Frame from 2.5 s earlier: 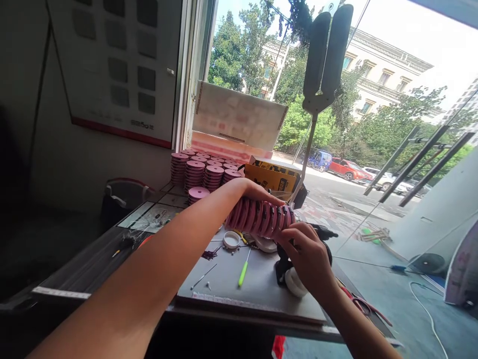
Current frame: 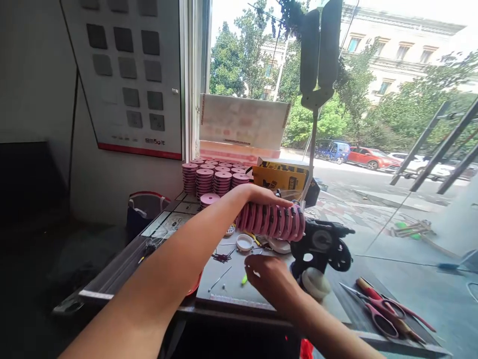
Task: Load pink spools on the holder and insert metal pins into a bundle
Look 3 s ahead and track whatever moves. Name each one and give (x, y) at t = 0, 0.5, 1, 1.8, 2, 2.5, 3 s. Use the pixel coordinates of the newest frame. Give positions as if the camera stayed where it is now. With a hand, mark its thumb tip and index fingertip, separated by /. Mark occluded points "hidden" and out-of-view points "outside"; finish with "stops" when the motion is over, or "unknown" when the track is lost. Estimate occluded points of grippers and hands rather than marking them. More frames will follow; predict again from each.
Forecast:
right hand: (250, 264)/(250, 268) (295, 229)/(291, 232) (292, 231)/(289, 235) (290, 233)/(288, 239) (293, 234)/(293, 240) (233, 289)/(229, 293) (268, 258)/(267, 259)

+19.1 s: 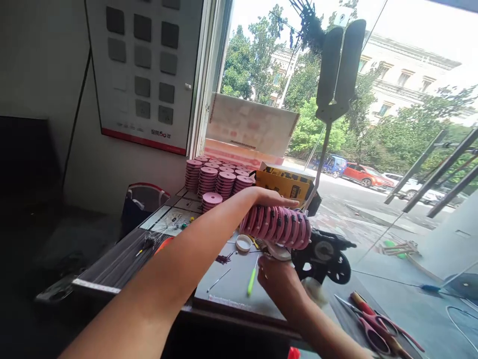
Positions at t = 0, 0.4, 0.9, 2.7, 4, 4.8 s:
left hand: (299, 206)/(287, 210) (297, 217)/(282, 218) (292, 213)/(277, 218) (298, 215)/(281, 220) (294, 215)/(281, 219) (293, 211)/(287, 210)
right hand: (262, 268)/(263, 269) (290, 226)/(287, 231) (275, 224)/(273, 227) (260, 255)/(263, 248) (284, 236)/(283, 240) (284, 234)/(282, 239)

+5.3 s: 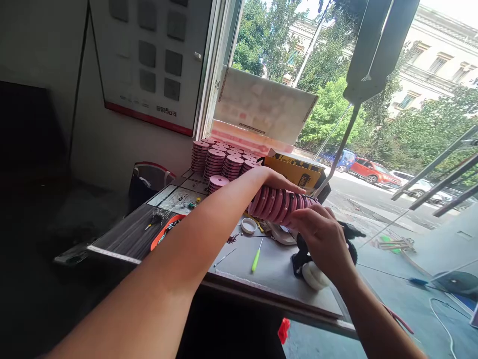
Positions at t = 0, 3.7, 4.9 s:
left hand: (303, 197)/(295, 196) (242, 213)/(241, 191) (246, 220)/(243, 188)
right hand: (294, 219)/(290, 221) (349, 238)/(337, 216) (336, 224)/(328, 205)

